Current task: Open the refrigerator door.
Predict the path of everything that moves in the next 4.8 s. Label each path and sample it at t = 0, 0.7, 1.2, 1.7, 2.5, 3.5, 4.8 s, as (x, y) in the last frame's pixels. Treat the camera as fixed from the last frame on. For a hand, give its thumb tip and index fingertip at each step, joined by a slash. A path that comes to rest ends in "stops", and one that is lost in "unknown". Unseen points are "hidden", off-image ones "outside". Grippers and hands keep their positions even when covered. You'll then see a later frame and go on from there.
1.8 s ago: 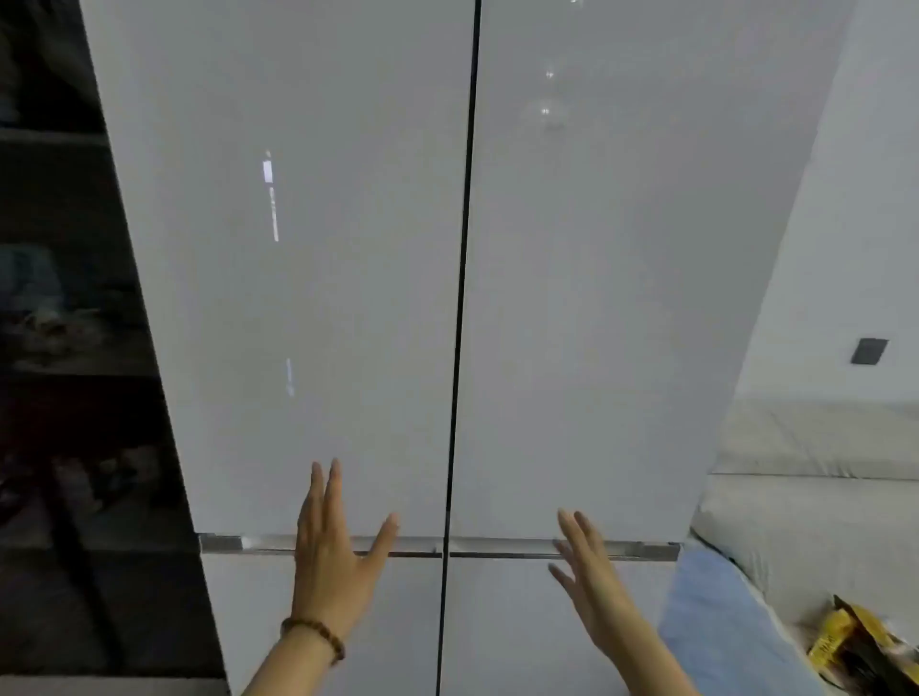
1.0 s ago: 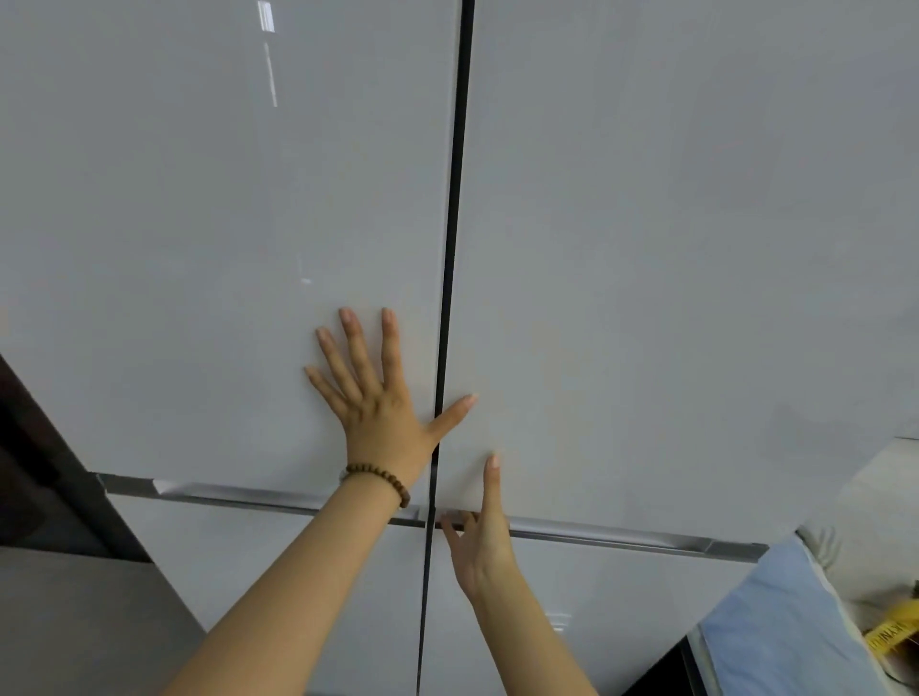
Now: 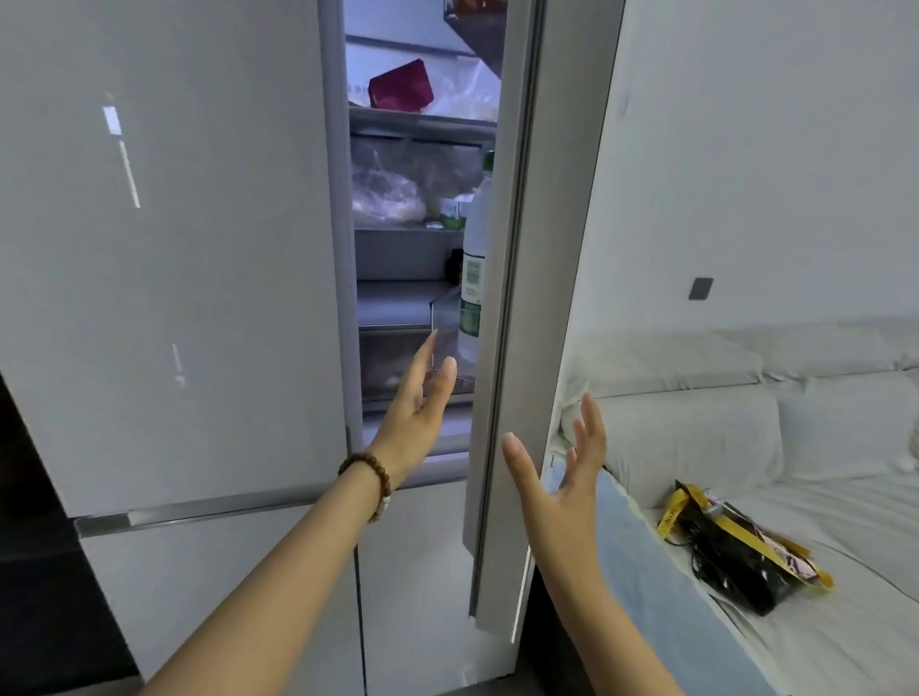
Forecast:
right upper refrigerator door: (543, 287) (703, 256) (702, 266) (581, 401) stops
left upper refrigerator door: (179, 258) (179, 258) (179, 258) (179, 258) (209, 347) (148, 347) outside
left hand: (450, 362)/(440, 327) (763, 359)/(737, 357) (829, 354)/(797, 334) (421, 395)/(386, 356) (303, 427)/(285, 390) (247, 502)/(148, 446) unknown
right hand: (504, 439)/(585, 390) (837, 367)/(918, 331) (907, 364)/outside (581, 370)/(598, 314) (336, 437)/(349, 444) (294, 566)/(318, 536) outside

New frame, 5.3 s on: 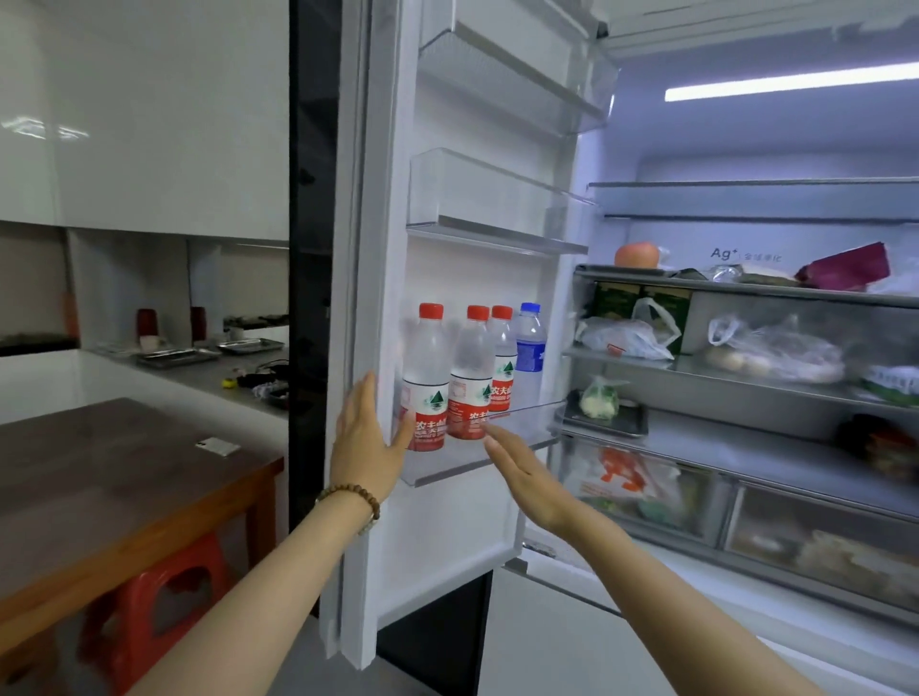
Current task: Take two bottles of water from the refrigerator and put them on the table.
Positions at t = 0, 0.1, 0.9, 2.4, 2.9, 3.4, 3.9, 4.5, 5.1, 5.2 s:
left upper refrigerator door: (452, 301) (473, 292) stops
green-capped water bottle: outside outside outside outside outside (138, 678) outside outside outside outside
left hand: (414, 409)/(369, 368) (444, 398)/(397, 356) outside outside (861, 340)/(830, 319) outside outside outside outside outside
right hand: (486, 438)/(479, 418) (549, 444)/(546, 417) outside outside outside/(918, 316) (153, 381)/(166, 347) outside outside outside outside

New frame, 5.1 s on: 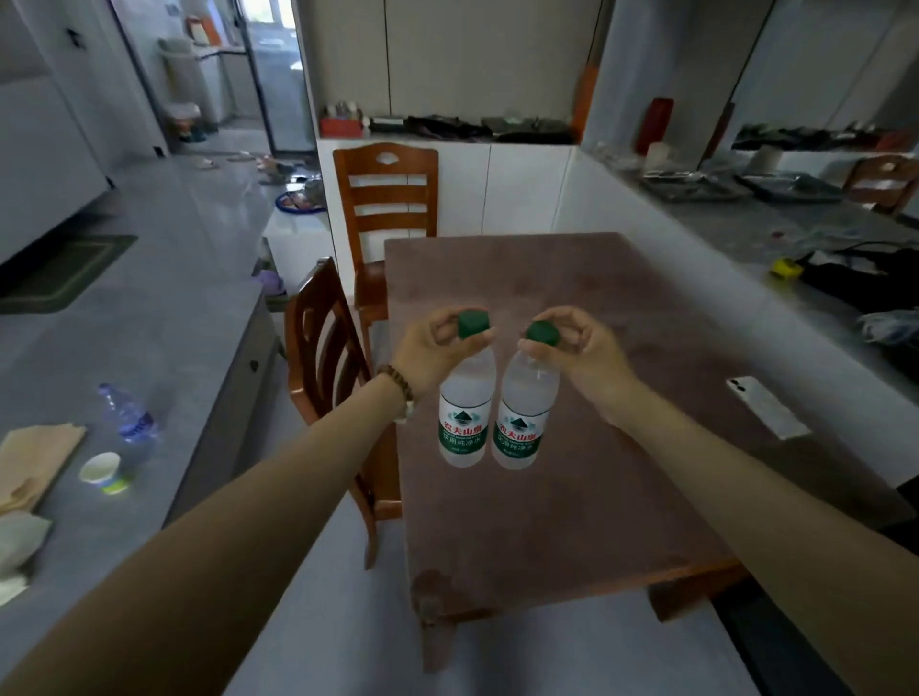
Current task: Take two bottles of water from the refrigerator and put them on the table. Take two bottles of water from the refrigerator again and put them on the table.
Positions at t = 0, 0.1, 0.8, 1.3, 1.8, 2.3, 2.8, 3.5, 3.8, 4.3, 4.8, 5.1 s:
green-capped water bottle: (465, 393) (467, 399) (445, 419) (448, 420) (458, 383) stops
green-capped water bottle: (526, 400) (520, 399) (495, 419) (495, 420) (502, 392) stops
left hand: (487, 338)/(479, 316) (490, 349)/(482, 329) (474, 369)/(473, 353) (480, 359)/(478, 354) (775, 373)/(761, 337) unknown
right hand: (521, 349)/(533, 323) (519, 350)/(532, 327) (495, 378)/(497, 358) (497, 369)/(493, 353) (899, 464)/outside unknown

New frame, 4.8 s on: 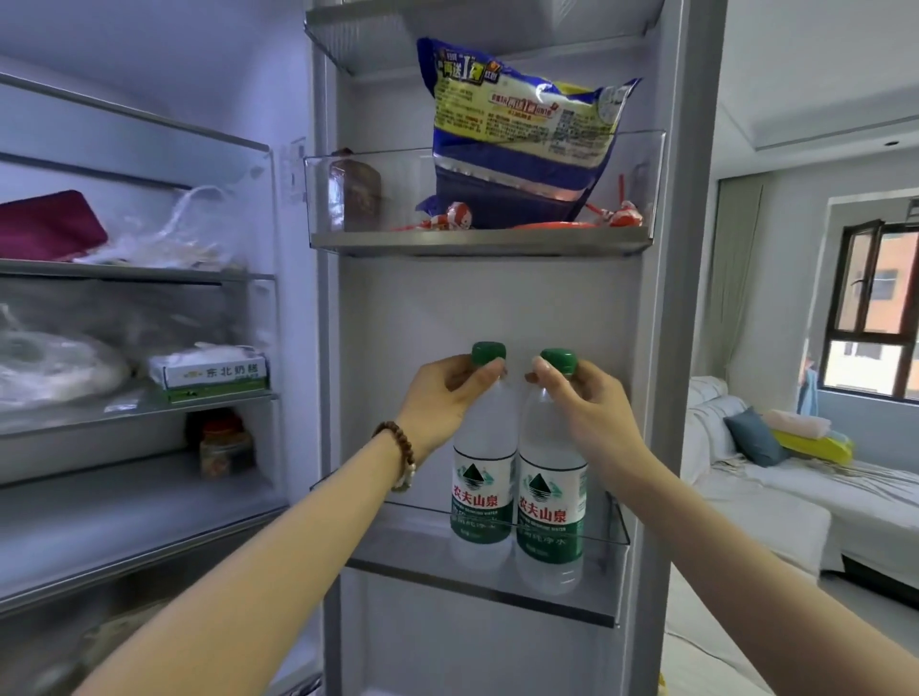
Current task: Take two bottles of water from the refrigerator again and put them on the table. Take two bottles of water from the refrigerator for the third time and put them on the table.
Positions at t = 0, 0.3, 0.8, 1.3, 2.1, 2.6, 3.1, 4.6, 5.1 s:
green-capped water bottle: (484, 459) (463, 377) outside hidden hidden hidden hidden hidden hidden
green-capped water bottle: (551, 474) (541, 397) (216, 498) hidden hidden hidden hidden hidden hidden
left hand: (502, 360)/(505, 362) (471, 282)/(476, 275) outside unknown
right hand: (537, 361)/(531, 359) (528, 303)/(518, 305) (143, 241)/(91, 278) unknown

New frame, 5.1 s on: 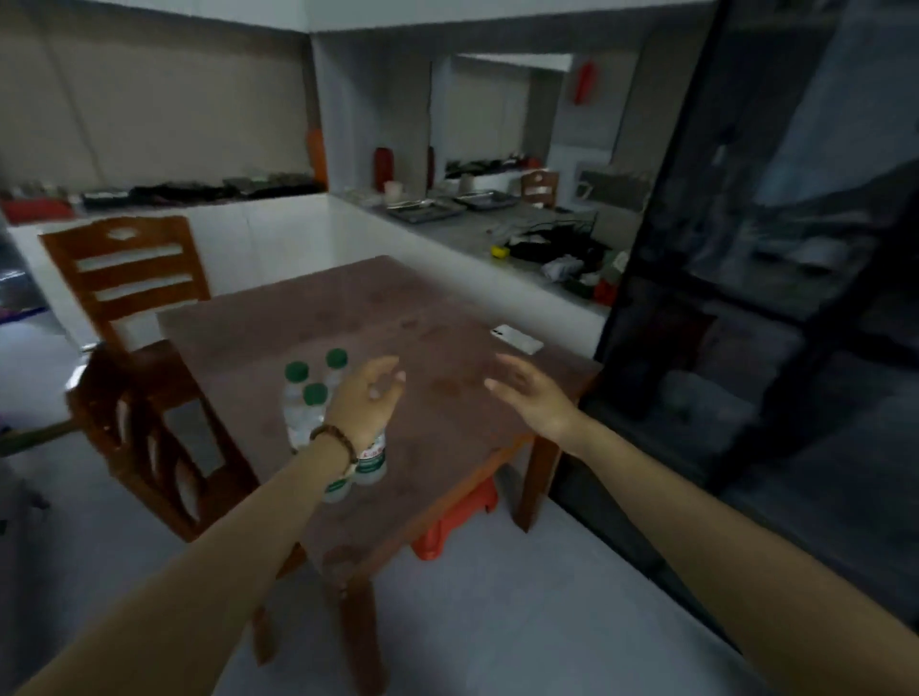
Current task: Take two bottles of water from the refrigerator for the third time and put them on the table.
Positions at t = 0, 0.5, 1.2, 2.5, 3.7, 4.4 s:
left hand: (402, 373)/(401, 361) outside unknown

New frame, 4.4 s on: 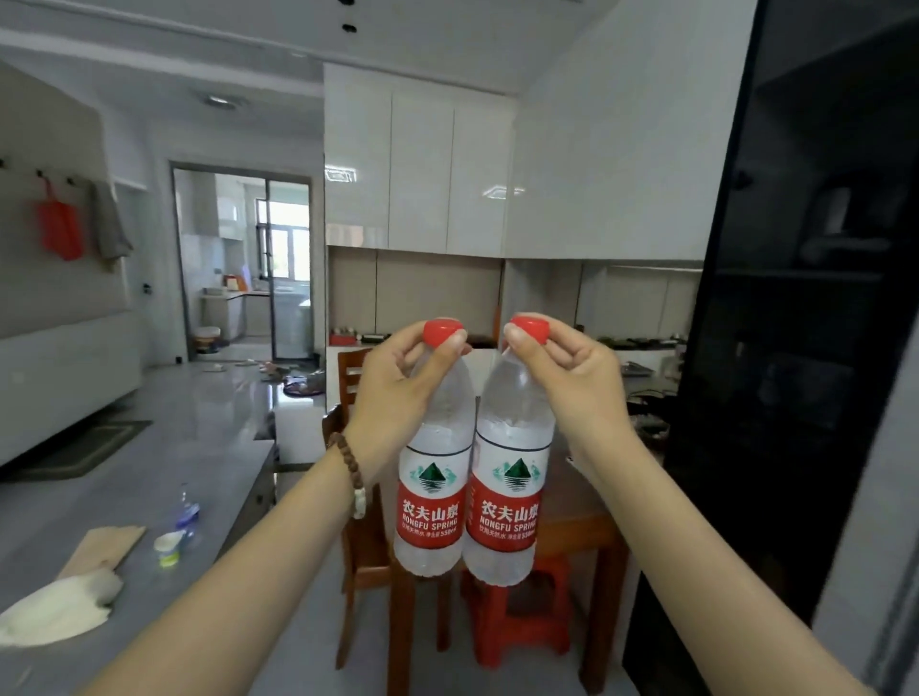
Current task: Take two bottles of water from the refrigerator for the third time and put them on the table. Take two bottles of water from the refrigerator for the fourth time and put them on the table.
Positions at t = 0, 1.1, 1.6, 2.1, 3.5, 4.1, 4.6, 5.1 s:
red-capped water bottle: (434, 452) (459, 397) (460, 419) (455, 435) (456, 438) (441, 414) hidden hidden
red-capped water bottle: (510, 455) (482, 392) (479, 420) (474, 436) (475, 435) (455, 414) hidden hidden
left hand: (466, 337)/(469, 325) (471, 375)/(469, 370) (468, 408)/(462, 405) (460, 423)/(453, 418) (461, 420)/(458, 416) (549, 419)/(560, 407) (728, 529)/(809, 475) outside
right hand: (509, 331)/(515, 311) (484, 376)/(486, 367) (476, 408)/(477, 398) (468, 423)/(469, 414) (475, 423)/(475, 416) (580, 444)/(611, 433) outside unknown

